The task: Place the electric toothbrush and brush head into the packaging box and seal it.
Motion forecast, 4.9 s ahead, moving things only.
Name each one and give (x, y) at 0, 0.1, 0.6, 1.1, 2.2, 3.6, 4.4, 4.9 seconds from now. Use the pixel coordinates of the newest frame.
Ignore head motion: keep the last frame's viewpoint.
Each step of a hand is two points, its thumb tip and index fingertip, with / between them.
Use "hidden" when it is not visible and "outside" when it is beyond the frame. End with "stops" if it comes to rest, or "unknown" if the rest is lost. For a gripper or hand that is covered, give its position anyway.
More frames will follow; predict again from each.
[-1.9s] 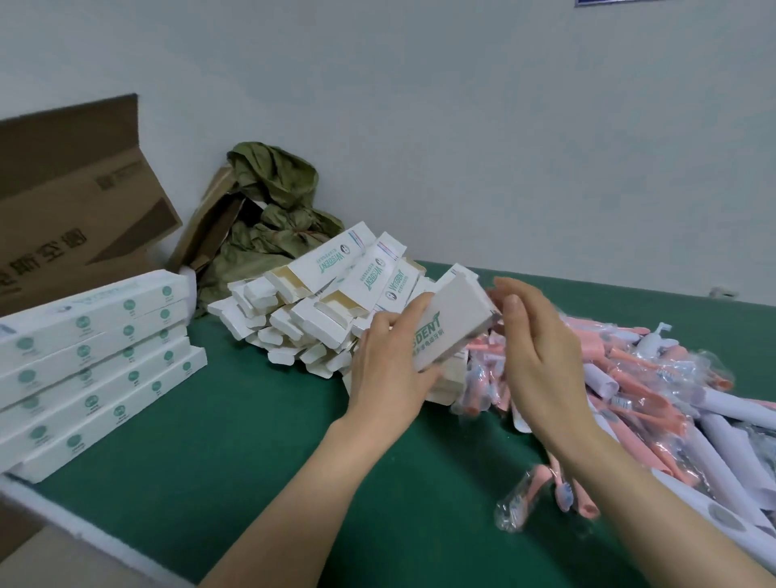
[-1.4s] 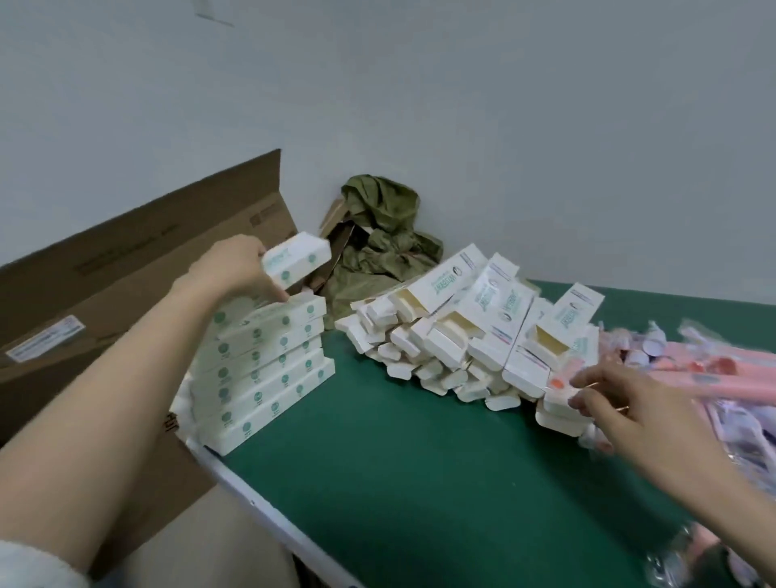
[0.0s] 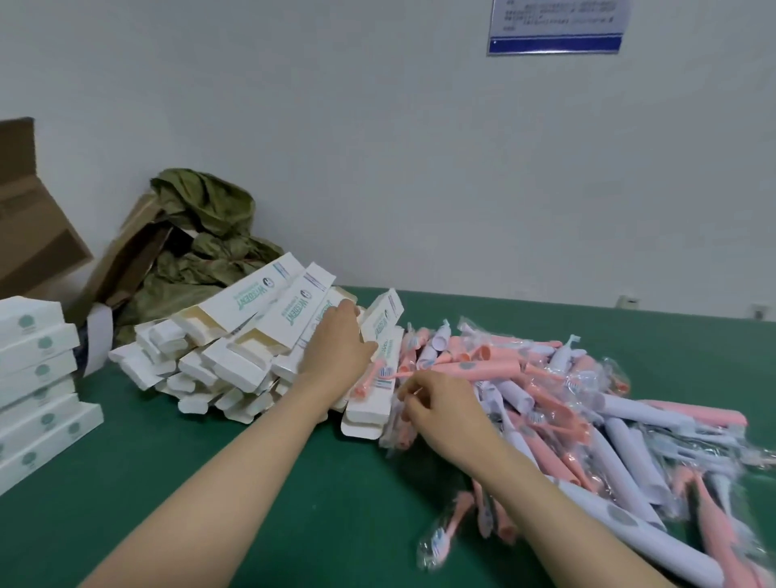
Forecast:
white Wisdent toothbrush box: (373, 325) (373, 326) (388, 324) (327, 415) (371, 347) (339, 376) (271, 411) (259, 422)
pink electric toothbrush: (473, 370) (473, 370) (473, 370) (473, 370) (473, 370) hidden (462, 370) (486, 280)
left hand: (374, 339)/(358, 310) (363, 339)/(352, 311) (325, 315)/(327, 294) (343, 282)/(385, 326) (417, 361)/(399, 298) (429, 341)/(433, 341) (362, 368)/(347, 332) (351, 374)/(337, 340)
right hand: (411, 397)/(397, 400) (413, 396)/(397, 399) (430, 356)/(420, 277) (366, 386)/(311, 381) (397, 319)/(383, 270) (427, 327)/(412, 335) (488, 382)/(490, 364) (531, 255)/(538, 241)

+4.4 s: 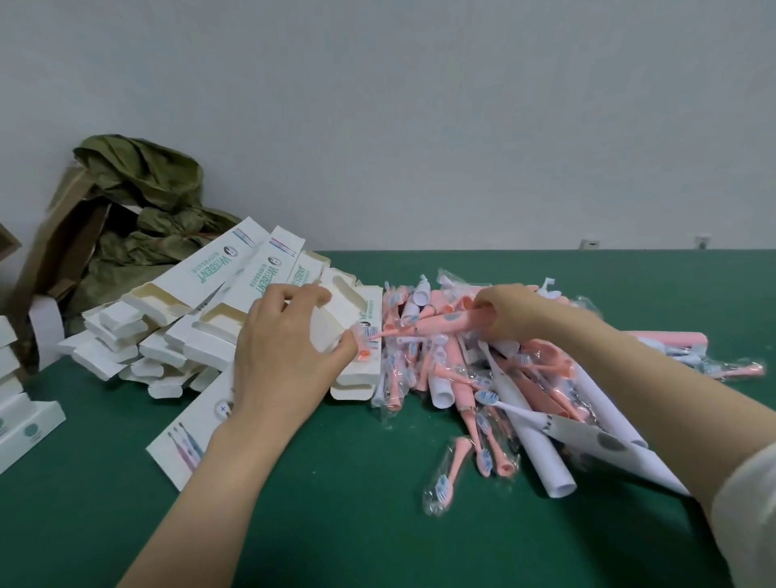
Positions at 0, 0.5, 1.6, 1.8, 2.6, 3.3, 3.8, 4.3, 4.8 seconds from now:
white Wisdent toothbrush box: (255, 386) (242, 398) (236, 388) (239, 388) (241, 388) (249, 385) (259, 381) (256, 386) (262, 383)
pink electric toothbrush: (446, 323) (469, 225) hidden hidden hidden hidden hidden hidden hidden
wrapped pink brush head: (363, 341) (363, 341) (363, 341) (355, 342) (294, 294) (316, 309) hidden hidden hidden
wrapped pink brush head: (394, 386) (394, 386) (394, 386) (394, 386) (394, 386) (394, 386) (394, 386) (411, 386) (346, 306)
left hand: (347, 329)/(326, 294) (336, 337)/(316, 303) (322, 322)/(296, 283) (325, 326)/(298, 285) (345, 331)/(294, 278) (352, 330)/(299, 275) (349, 329)/(301, 278) (350, 332)/(305, 281) (361, 333)/(319, 280)
right hand: (473, 331)/(474, 313) (515, 194)/(521, 178) (374, 317)/(389, 337) (349, 335)/(374, 341) (302, 289)/(307, 290) (341, 257)/(351, 258) (382, 290)/(376, 310) (410, 362)/(412, 355) (332, 305)/(332, 281)

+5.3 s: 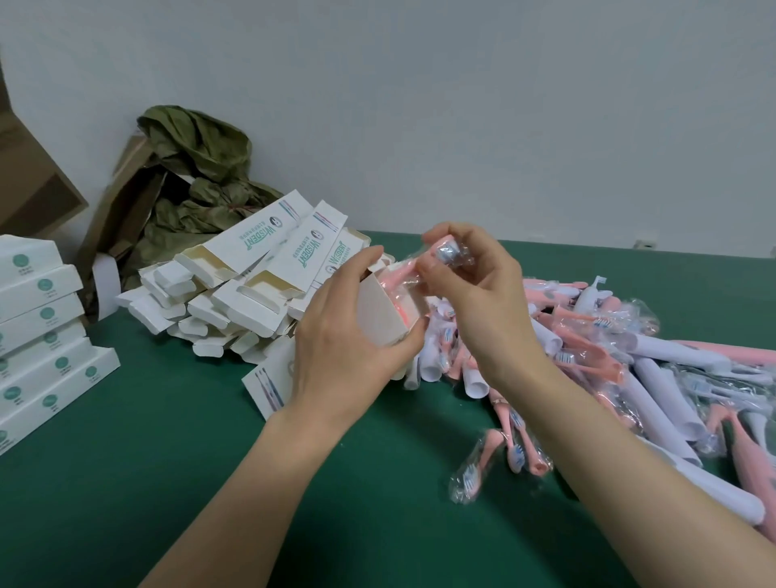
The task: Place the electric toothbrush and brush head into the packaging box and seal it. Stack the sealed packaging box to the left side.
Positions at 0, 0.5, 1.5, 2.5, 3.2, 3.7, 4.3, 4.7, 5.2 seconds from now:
white Wisdent toothbrush box: (327, 339) (326, 337) (303, 344) (316, 337) (325, 331) (77, 438) (39, 450) (78, 393) (78, 393)
white Wisdent toothbrush box: hidden hidden hidden (346, 277) (346, 277) (346, 277) (346, 277) (346, 277) (388, 282)
wrapped pink brush head: (418, 264) (390, 284) hidden hidden hidden hidden hidden hidden hidden
left hand: (424, 321)/(377, 249) (421, 320)/(375, 244) (407, 310)/(390, 274) (402, 316)/(381, 271) (403, 320)/(377, 265) (271, 370)/(240, 350) (190, 380)/(150, 370) (257, 323)/(250, 292) (380, 346)/(399, 322)
right hand: (419, 260)/(421, 243) (399, 271)/(394, 261) (390, 287)/(382, 287) (393, 309)/(404, 251) (402, 310)/(406, 267) (379, 375)/(375, 384) (387, 380)/(386, 392) (383, 389)/(382, 399) (450, 299)/(449, 334)

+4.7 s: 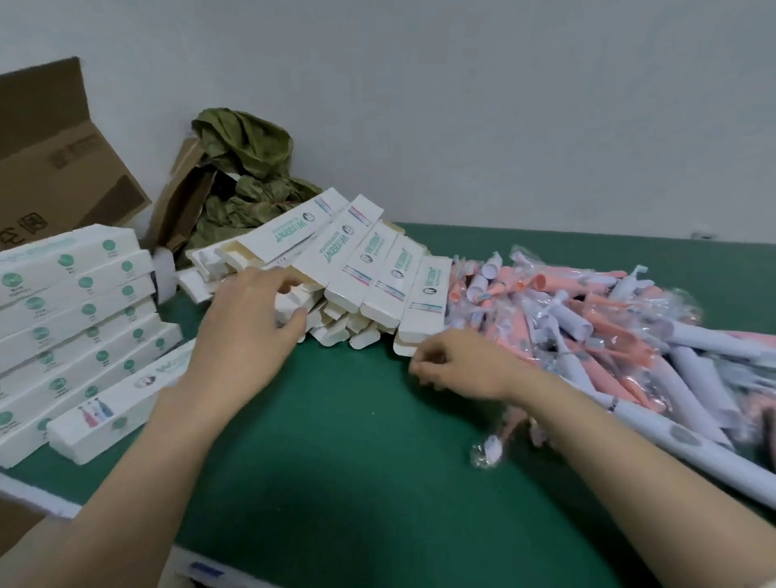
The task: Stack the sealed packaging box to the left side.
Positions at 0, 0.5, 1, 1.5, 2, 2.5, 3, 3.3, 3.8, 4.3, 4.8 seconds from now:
white Wisdent toothbrush box: (394, 281) (400, 269) (428, 275) (457, 248) (455, 244) (447, 248) (435, 252) (434, 252) (410, 217) (421, 242) (435, 264)
left hand: (300, 300)/(294, 273) (410, 326)/(428, 303) (389, 269)/(418, 252) (514, 258)/(484, 180) (490, 249)/(472, 172) (484, 227)/(460, 189) (481, 253)/(447, 196) (479, 249)/(448, 194) (460, 216)/(393, 163) (359, 239)/(328, 214) (480, 263)/(499, 233)
right hand: (412, 366)/(411, 376) (478, 283)/(476, 317) (442, 263)/(439, 279) (474, 242)/(450, 251) (497, 200)/(481, 154) (486, 204)/(466, 153) (479, 217)/(463, 174) (473, 214)/(467, 167) (506, 185)/(486, 155) (508, 237)/(495, 239) (494, 199)/(463, 221)

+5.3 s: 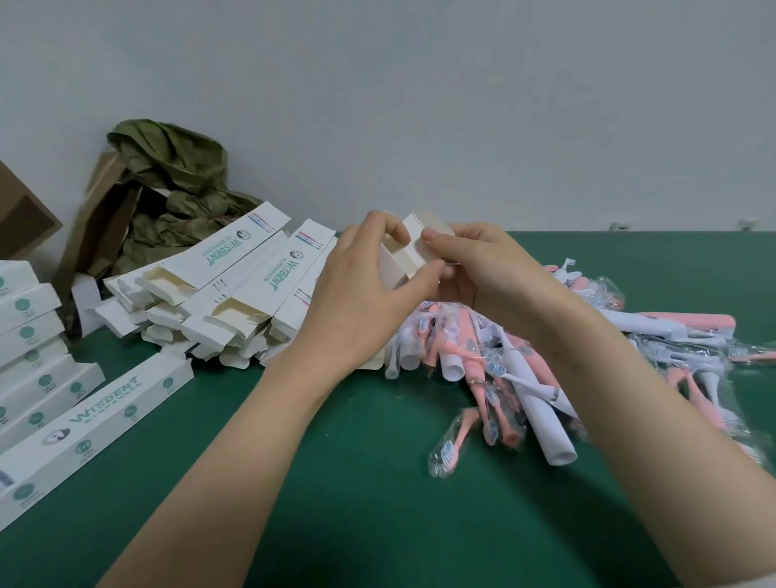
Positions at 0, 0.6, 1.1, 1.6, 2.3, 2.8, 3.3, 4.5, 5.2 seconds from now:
white Wisdent toothbrush box: (358, 291) (308, 306) (296, 325) (299, 328) (289, 338) (273, 360) (288, 343) (294, 363) (311, 351)
pink electric toothbrush: hidden hidden hidden (430, 308) (433, 273) (437, 218) (360, 279) hidden hidden
wrapped pink brush head: hidden hidden hidden hidden hidden hidden hidden (397, 280) (379, 281)
left hand: (446, 258)/(413, 244) (361, 259)/(349, 237) (363, 271)/(353, 247) (368, 276)/(359, 251) (371, 287)/(355, 260) (355, 294)/(333, 265) (374, 293)/(345, 255) (394, 317)/(371, 276) (416, 326)/(382, 266)
right hand: (415, 232)/(401, 259) (478, 274)/(461, 272) (453, 286)/(434, 290) (428, 309)/(405, 292) (458, 269)/(454, 255) (478, 200)/(484, 161) (362, 282)/(362, 272) (412, 263)/(423, 275) (372, 261)/(380, 277)

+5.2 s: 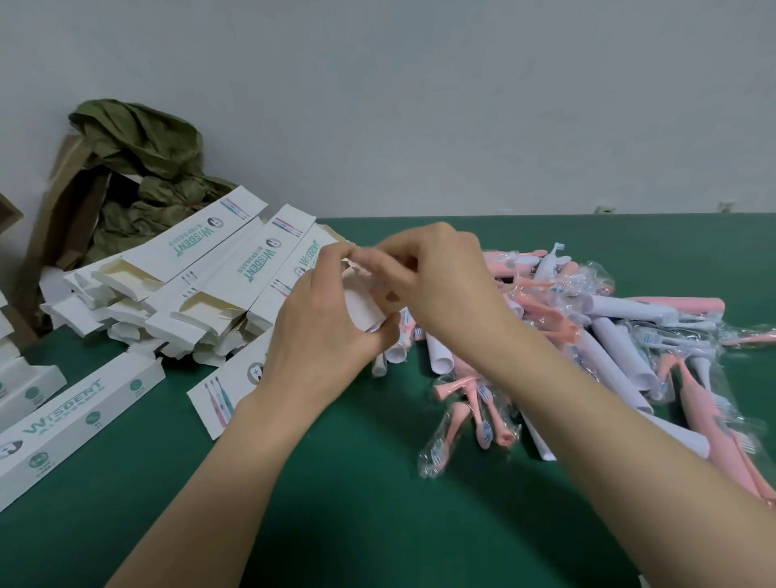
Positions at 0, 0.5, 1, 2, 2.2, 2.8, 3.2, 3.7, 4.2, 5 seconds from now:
white Wisdent toothbrush box: (289, 349) (284, 349) (288, 346) (299, 315) (302, 319) (297, 319) (305, 308) (317, 297) (320, 310) (315, 311)
wrapped pink brush head: (461, 386) (461, 386) (457, 387) (374, 253) (358, 271) (354, 248) hidden hidden hidden hidden
left hand: (403, 319)/(364, 255) (384, 312)/(352, 247) (390, 311)/(349, 249) (389, 294)/(333, 230) (389, 305)/(342, 236) (390, 305)/(341, 236) (391, 290)/(334, 224) (390, 282)/(332, 229) (383, 305)/(335, 242) (383, 294)/(346, 243)
right hand: (353, 250)/(362, 267) (372, 283)/(349, 291) (454, 389)/(443, 372) (375, 254)/(370, 255) (372, 261)/(365, 269) (377, 253)/(379, 233) (393, 250)/(374, 227) (392, 235)/(362, 211) (388, 246)/(369, 210) (373, 273)/(363, 225)

